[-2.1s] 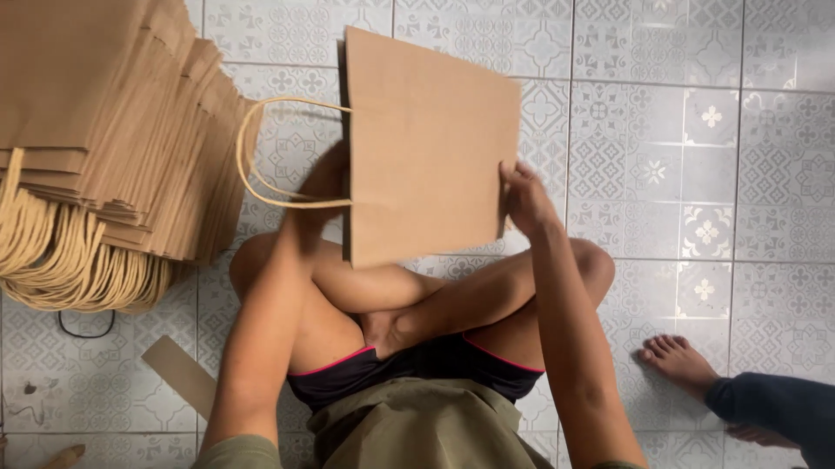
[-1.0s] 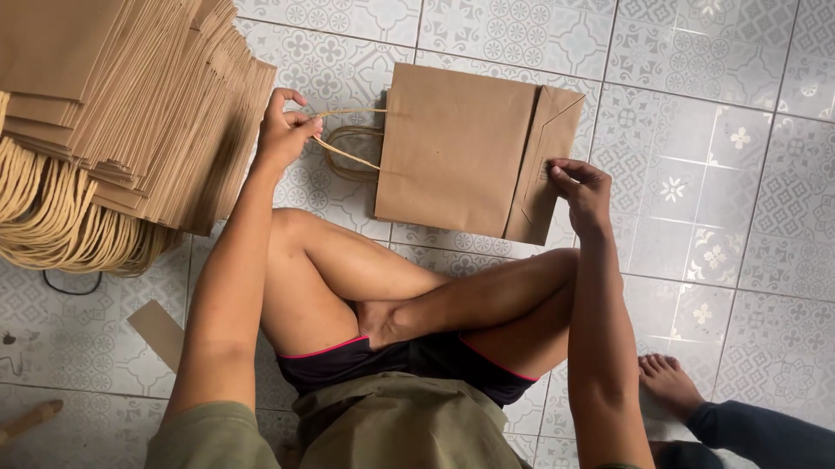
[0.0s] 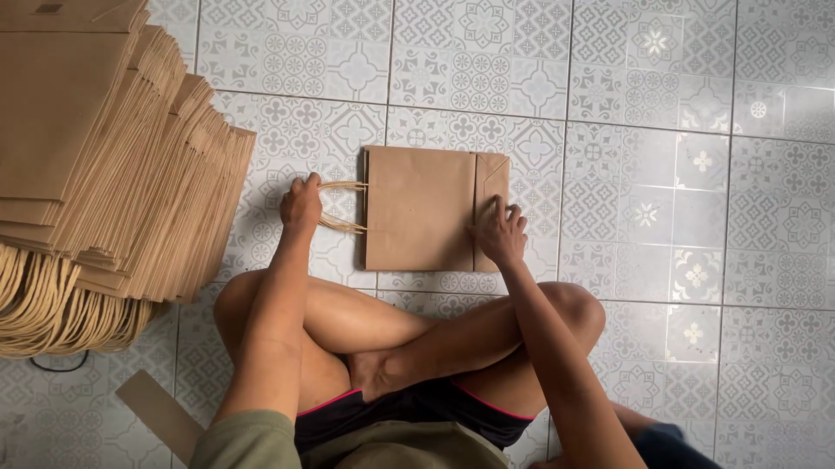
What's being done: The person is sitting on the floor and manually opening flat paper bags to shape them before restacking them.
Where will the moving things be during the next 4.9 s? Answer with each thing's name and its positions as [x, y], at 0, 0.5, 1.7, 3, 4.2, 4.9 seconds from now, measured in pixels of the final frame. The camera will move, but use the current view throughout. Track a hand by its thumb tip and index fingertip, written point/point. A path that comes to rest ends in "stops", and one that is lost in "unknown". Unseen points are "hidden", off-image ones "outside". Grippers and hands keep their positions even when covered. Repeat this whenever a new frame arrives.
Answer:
brown paper bag with handles: [436, 208] [433, 212] [433, 230] stops
brown paper bag with handles: [52, 102] [52, 102] outside [224, 136] [449, 220] [432, 226]
left hand: [315, 193]/[317, 187] [310, 196]/[311, 193] outside outside [211, 182]/[208, 177] [198, 181]/[207, 161]
right hand: [468, 227]/[499, 197] [465, 223]/[494, 196] [138, 22]/[144, 6] [446, 127]/[436, 86] [551, 223]/[556, 224] [559, 231]/[545, 205]

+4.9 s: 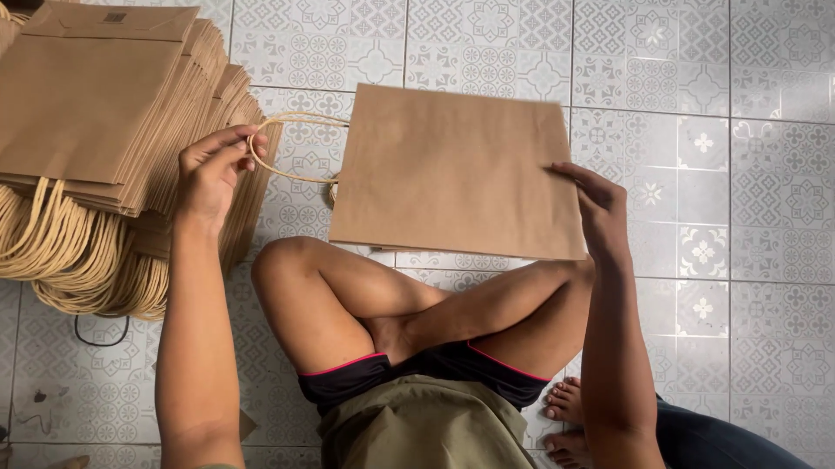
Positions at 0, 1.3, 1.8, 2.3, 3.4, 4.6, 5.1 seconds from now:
brown paper bag with handles: [457, 172] [453, 165] [480, 159] [426, 205] [420, 193] [435, 167] [424, 166]
left hand: [246, 145]/[254, 129] [254, 152]/[247, 151] [255, 178]/[255, 175] [466, 192]/[460, 179] [423, 201]/[405, 167] [345, 180]/[354, 126] [356, 153]/[358, 148]
right hand: [568, 192]/[555, 167] [550, 189]/[561, 170] [558, 174]/[576, 158] [478, 186]/[470, 172] [437, 205]/[437, 205] [513, 189]/[519, 199] [505, 195]/[501, 207]

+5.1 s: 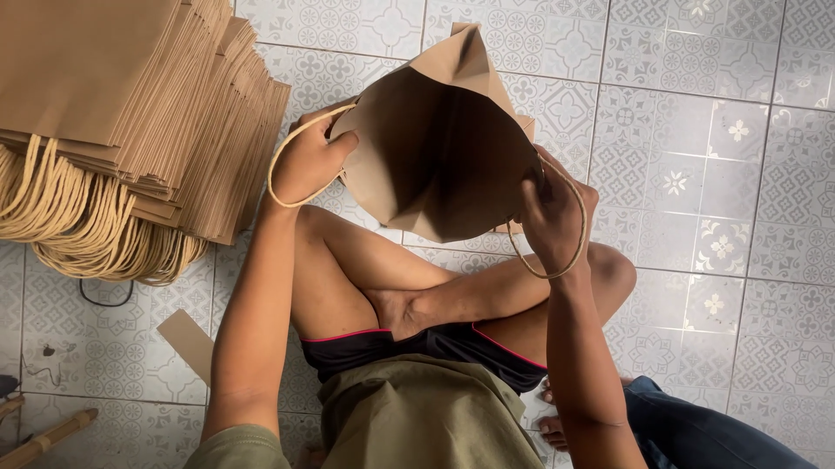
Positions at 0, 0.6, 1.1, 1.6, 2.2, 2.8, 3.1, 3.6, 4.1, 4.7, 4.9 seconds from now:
brown paper bag with handles: [441, 141] [445, 166] [451, 210] [536, 124] [513, 149] [457, 173] [454, 171] [460, 166] [470, 152] stops
left hand: [369, 122]/[371, 117] [422, 177]/[410, 180] [413, 203]/[439, 186] [379, 153]/[371, 148] [378, 156]/[372, 155] [350, 168]/[342, 146] [333, 164]/[341, 150] [343, 159]/[336, 150] [344, 132]/[340, 134] [405, 192]/[406, 188] [402, 191]/[402, 184]
right hand: [527, 177]/[521, 189] [513, 157]/[486, 134] [589, 127]/[558, 152] [599, 167]/[601, 148] [596, 197]/[610, 168] [504, 196]/[528, 184] [499, 199]/[530, 181] [437, 234]/[437, 185] [447, 193]/[439, 177] [428, 211]/[438, 179] [434, 200]/[437, 176]

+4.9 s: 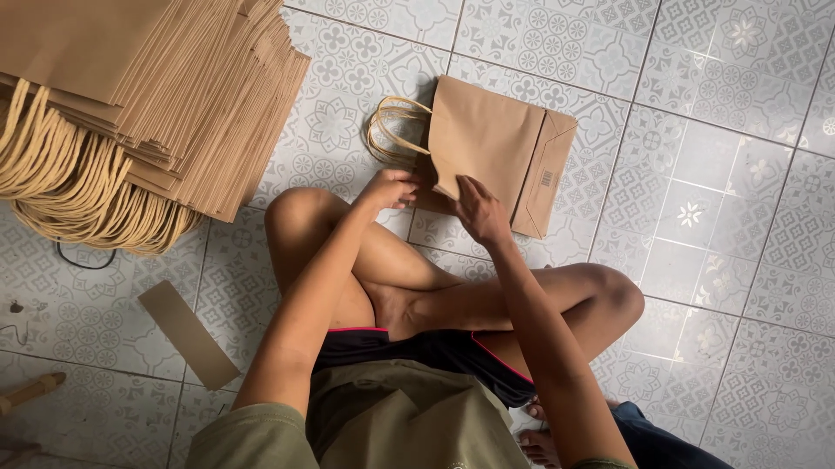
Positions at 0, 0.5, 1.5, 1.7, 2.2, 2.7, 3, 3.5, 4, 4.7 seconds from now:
brown paper bag with handles: [500, 155] [508, 154] [489, 155] [489, 157] [472, 164] [472, 164] [472, 164] [472, 164] [472, 164] hidden
brown paper bag with handles: [72, 43] [72, 43] [72, 43] [72, 43] [72, 43] outside outside [95, 21] [502, 149] [526, 171]
left hand: [417, 186]/[416, 178] [435, 197]/[440, 182] [376, 135]/[370, 116] [371, 128]/[371, 116] [224, 130]/[226, 117] outside outside outside [230, 94]/[211, 43] [230, 78]/[203, 27]
right hand: [449, 201]/[456, 176] [475, 183]/[471, 169] [527, 183]/[561, 172] [526, 183]/[561, 173] [426, 3]/outside outside outside [359, 19]/outside [577, 169]/[579, 153] [621, 200]/[608, 186]

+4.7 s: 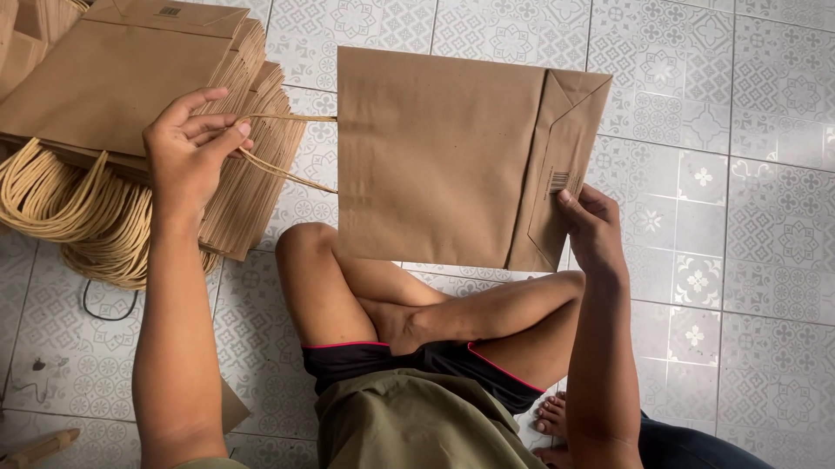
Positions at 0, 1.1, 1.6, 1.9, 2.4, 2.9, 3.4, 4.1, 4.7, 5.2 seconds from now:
brown paper bag with handles: [463, 159] [448, 158] [448, 140] [450, 145] [440, 148] [450, 135] [434, 160] [447, 139] [431, 171] [434, 176]
left hand: [249, 127]/[230, 94] [242, 130]/[240, 112] [231, 105]/[239, 97] [253, 123]/[245, 107] [219, 126]/[224, 132] [234, 124]/[235, 122] [210, 135]/[221, 118] [217, 128]/[185, 101] [449, 166]/[440, 133] [349, 138]/[330, 122]
right hand: [562, 195]/[551, 186] [543, 192]/[534, 193] [569, 201]/[549, 157] [539, 188]/[559, 169] [533, 190]/[565, 175] [539, 187]/[546, 167] [560, 201]/[545, 189] [540, 188]/[552, 180] [440, 190]/[446, 150] [456, 179]/[453, 170]

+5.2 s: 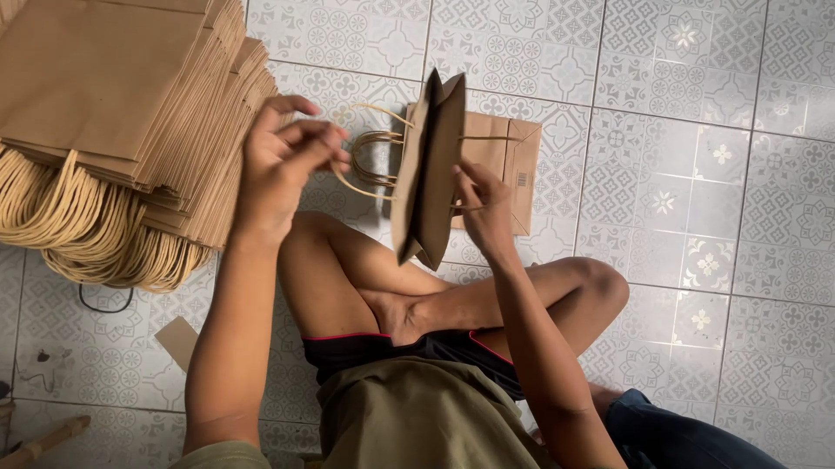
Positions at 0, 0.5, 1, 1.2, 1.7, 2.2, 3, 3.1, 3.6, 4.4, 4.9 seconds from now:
brown paper bag with handles: [431, 169] [449, 163] [458, 161] [455, 153] [472, 148] [458, 146] [431, 147] [430, 149] [504, 170] [468, 176] [471, 172]
left hand: [336, 132]/[314, 112] [422, 174]/[399, 171] [384, 157]/[375, 168] [372, 151]/[370, 161] [444, 176]/[433, 191] [353, 130]/[346, 145] [384, 154]/[383, 156] [378, 149]/[384, 150] [355, 143]/[346, 114] [375, 159]/[373, 132] [371, 155]/[370, 145]
right hand: [456, 168]/[453, 156] [475, 173]/[470, 157] [509, 175]/[502, 194] [513, 177]/[501, 158] [484, 173]/[493, 170] [536, 169]/[547, 190] [493, 163]/[451, 161] [491, 168]/[463, 161] [578, 172]/[587, 163] [517, 184]/[543, 167] [509, 180]/[538, 158]

